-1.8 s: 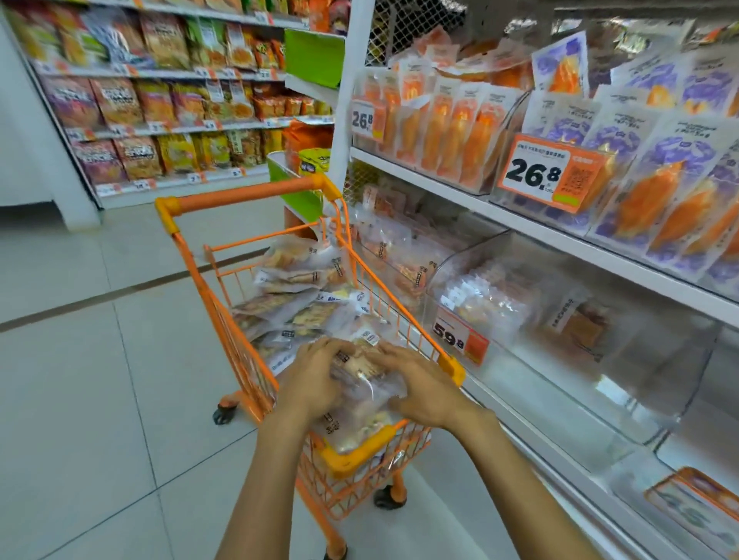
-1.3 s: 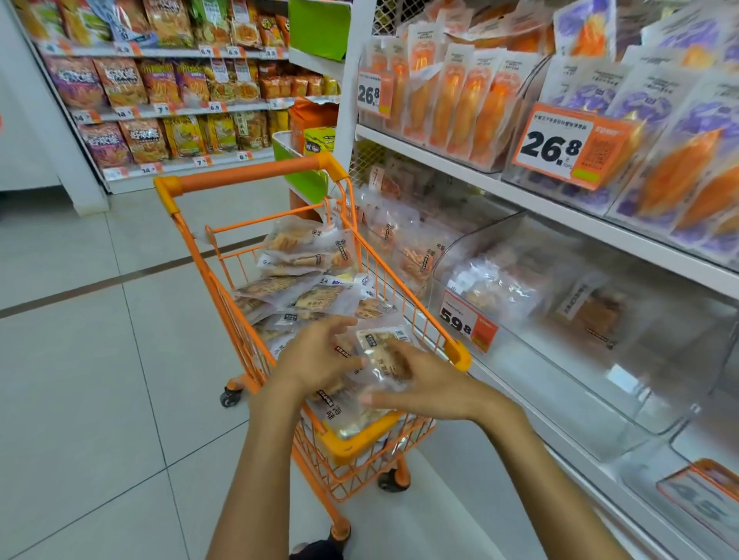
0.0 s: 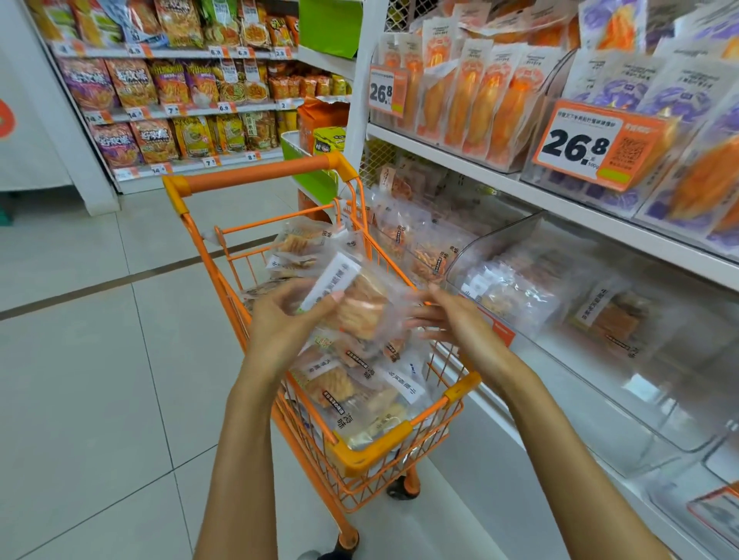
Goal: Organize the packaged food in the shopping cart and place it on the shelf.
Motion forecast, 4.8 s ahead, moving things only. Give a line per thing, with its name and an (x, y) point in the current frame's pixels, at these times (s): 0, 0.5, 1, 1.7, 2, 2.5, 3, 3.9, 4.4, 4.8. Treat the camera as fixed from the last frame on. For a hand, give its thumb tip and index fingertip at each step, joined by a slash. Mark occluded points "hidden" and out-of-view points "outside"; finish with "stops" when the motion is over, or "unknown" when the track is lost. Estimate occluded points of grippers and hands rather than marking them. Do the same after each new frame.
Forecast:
clear squid snack packet: (352, 298) (303, 287) (320, 288) hidden hidden hidden hidden hidden hidden hidden
clear squid snack packet: hidden (381, 330) (372, 358) (390, 305) (328, 279) (297, 284) (330, 307) hidden hidden hidden
clear squid snack packet: hidden hidden hidden (407, 368) (407, 368) (398, 351) (416, 250) (410, 311) (612, 297) (635, 329)
left hand: (341, 292)/(334, 282) (290, 280)/(283, 277) (307, 284)/(312, 281) (345, 267)/(368, 273) (322, 263)/(315, 266) (277, 283)/(290, 283) (306, 297)/(316, 307) (382, 300)/(396, 308) (583, 289)/(567, 274) (615, 309)/(596, 306)
right hand: (419, 296)/(399, 299) (391, 370)/(376, 337) (410, 372)/(399, 353) (436, 286)/(425, 271) (412, 290)/(419, 271) (391, 378)/(409, 355) (433, 268)/(415, 238) (433, 303)/(424, 299) (622, 320)/(654, 302) (627, 338)/(652, 344)

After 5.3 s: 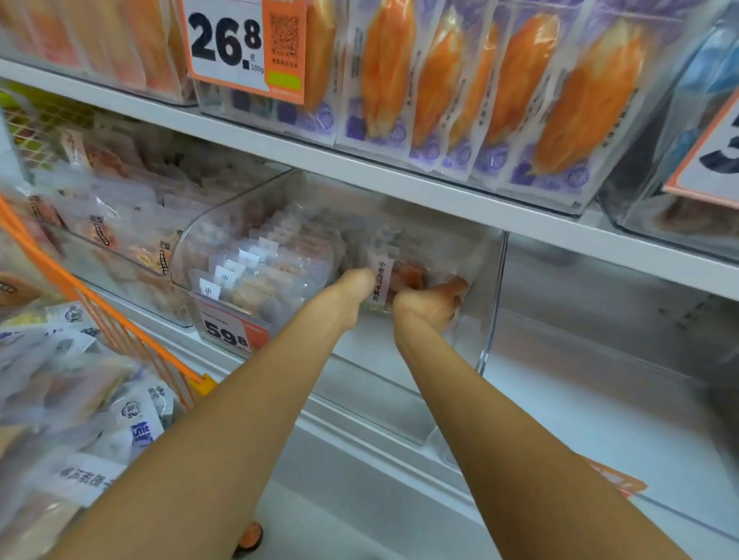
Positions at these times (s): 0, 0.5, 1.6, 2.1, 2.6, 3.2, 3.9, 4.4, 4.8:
orange shopping cart: (69, 381) (69, 381) (69, 381) (69, 381) (19, 416) (30, 526) outside stops
clear squid snack packet: (406, 281) (393, 276) (384, 284) stops
clear squid snack packet: hidden hidden hidden hidden hidden hidden (109, 442) (53, 416) outside
left hand: (371, 287)/(386, 283) (370, 275)/(380, 276) (313, 293)/(323, 281) outside outside outside outside outside/(20, 404) outside
right hand: (409, 283)/(450, 282) (401, 284)/(439, 275) (361, 295)/(355, 285) (20, 421)/(8, 399) outside/(4, 438) (117, 490)/(113, 483) (181, 397)/(181, 464) (96, 359)/(88, 397) outside/(49, 512)

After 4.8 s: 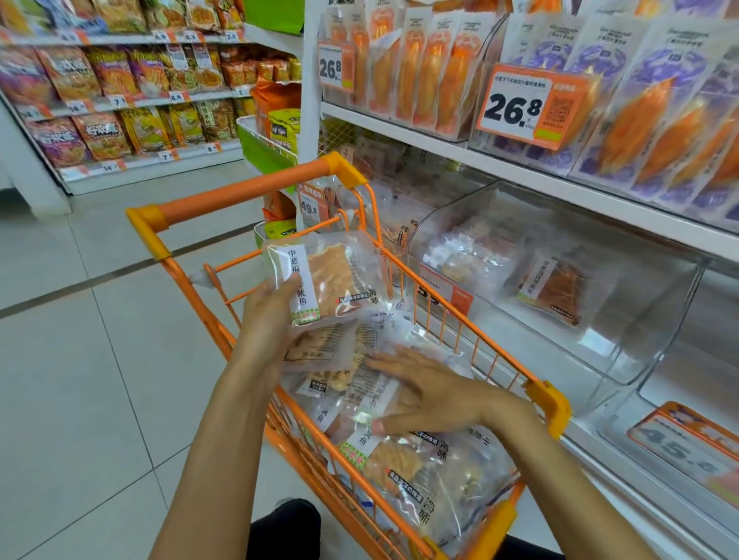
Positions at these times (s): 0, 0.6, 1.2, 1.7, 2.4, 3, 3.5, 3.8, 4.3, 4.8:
clear squid snack packet: (329, 281) (344, 295) hidden hidden hidden hidden hidden hidden hidden hidden
clear squid snack packet: (387, 387) (439, 311) (353, 275) (348, 299) (347, 311) hidden hidden hidden hidden hidden
clear squid snack packet: (410, 406) (410, 406) (422, 396) (448, 390) (414, 345) (408, 285) (561, 264) (561, 294) (560, 301) (550, 295)
left hand: (299, 275)/(312, 270) (322, 289)/(326, 269) (332, 277)/(323, 262) (327, 298)/(325, 292) (345, 307)/(345, 296) (397, 282)/(359, 249) (543, 267)/(535, 259) (551, 303)/(533, 295) (551, 291)/(557, 290) (532, 284)/(546, 281)
right hand: (371, 423)/(362, 357) (459, 316)/(450, 314) (412, 399)/(409, 364) (441, 417)/(436, 370) (416, 314)/(415, 293) (420, 307)/(432, 288) (562, 274)/(577, 270) (558, 295)/(574, 303) (570, 301)/(593, 312) (554, 298)/(587, 314)

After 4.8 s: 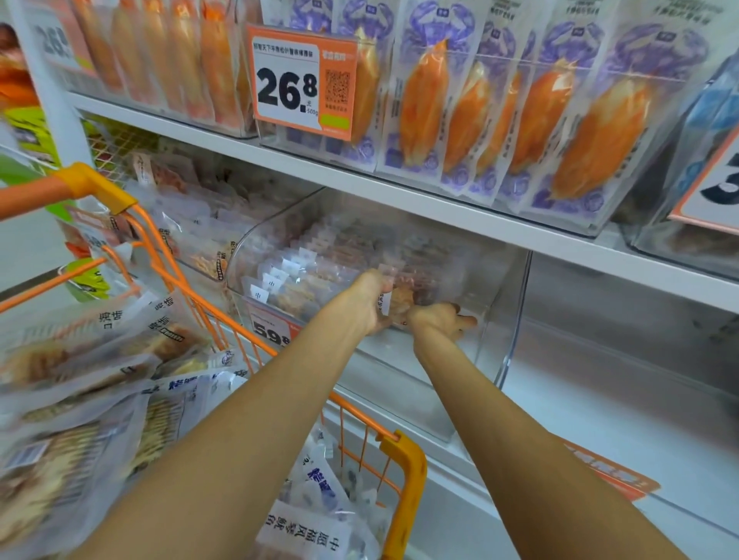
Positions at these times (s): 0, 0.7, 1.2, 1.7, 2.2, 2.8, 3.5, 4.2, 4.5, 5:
clear squid snack packet: hidden hidden hidden (60, 440) (127, 422) outside outside hidden hidden hidden
clear squid snack packet: hidden hidden hidden hidden hidden (41, 439) (194, 386) (34, 383) outside (11, 379)
clear squid snack packet: hidden hidden hidden hidden hidden hidden hidden hidden (138, 467) (189, 480)
left hand: (381, 296)/(392, 292) (381, 285)/(394, 289) (67, 424)/(103, 375) outside outside outside outside outside outside outside
right hand: (410, 303)/(446, 312) (413, 308)/(439, 312) (223, 383)/(204, 378) (107, 504)/(58, 437) (177, 390)/(166, 397) (56, 475)/(29, 393) (240, 338)/(217, 346) (162, 323)/(151, 309) (143, 519)/(153, 425) (198, 417)/(186, 411)

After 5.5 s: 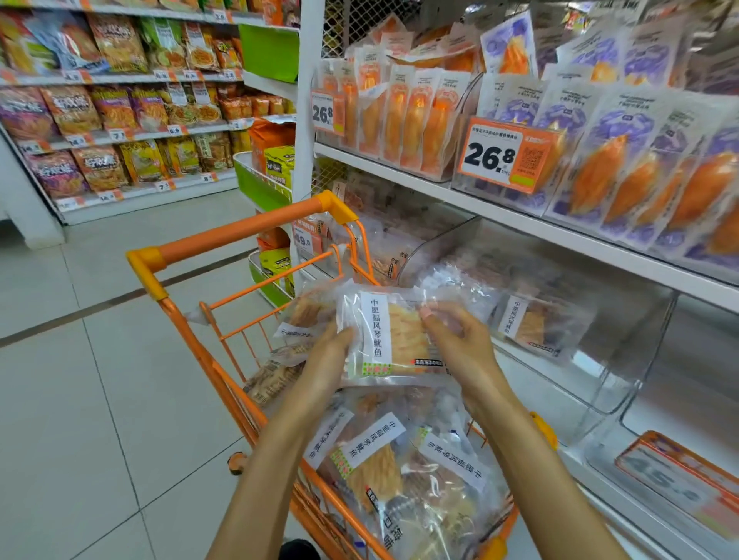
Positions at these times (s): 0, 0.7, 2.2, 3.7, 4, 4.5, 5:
clear squid snack packet: (395, 335) (529, 316) (526, 340) (517, 333) stops
clear squid snack packet: (375, 464) hidden hidden (384, 464) (398, 475) (393, 400) (343, 337)
left hand: (353, 319)/(360, 310) (527, 311)/(513, 293) (530, 326)/(508, 330) (322, 367)/(319, 329) (326, 362)/(330, 320) (405, 412)/(402, 373) (350, 338)/(331, 316)
right hand: (422, 306)/(419, 307) (538, 329)/(539, 311) (537, 343)/(570, 340) (373, 440)/(374, 387) (390, 461)/(399, 420) (407, 376)/(405, 353) (423, 496)/(439, 453)

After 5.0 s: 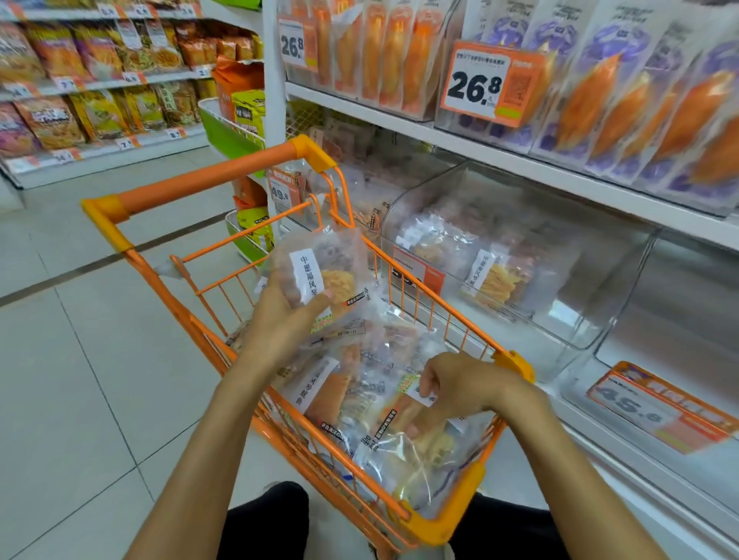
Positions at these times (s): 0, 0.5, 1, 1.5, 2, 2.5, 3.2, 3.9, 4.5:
clear squid snack packet: (323, 281) (346, 297) hidden hidden hidden hidden hidden hidden hidden
clear squid snack packet: (413, 413) (442, 362) (388, 339) (389, 308) (329, 270) (321, 284) (335, 309) hidden hidden
clear squid snack packet: (327, 390) (327, 390) (327, 390) (327, 390) (327, 390) (328, 387) (420, 319) (410, 311) (531, 234)
left hand: (332, 285)/(312, 264) (342, 280)/(332, 275) (392, 313)/(374, 334) (368, 266)/(379, 286) (329, 264)/(327, 276) (302, 270)/(301, 268) (331, 299)/(339, 301) (398, 296)/(406, 297) (499, 230)/(493, 191)
right hand: (408, 431)/(424, 394) (436, 368)/(435, 351) (387, 327)/(438, 280) (426, 298)/(419, 279) (409, 308)/(430, 279) (341, 393)/(372, 359) (427, 317)/(425, 311) (422, 295)/(425, 285) (530, 245)/(560, 231)

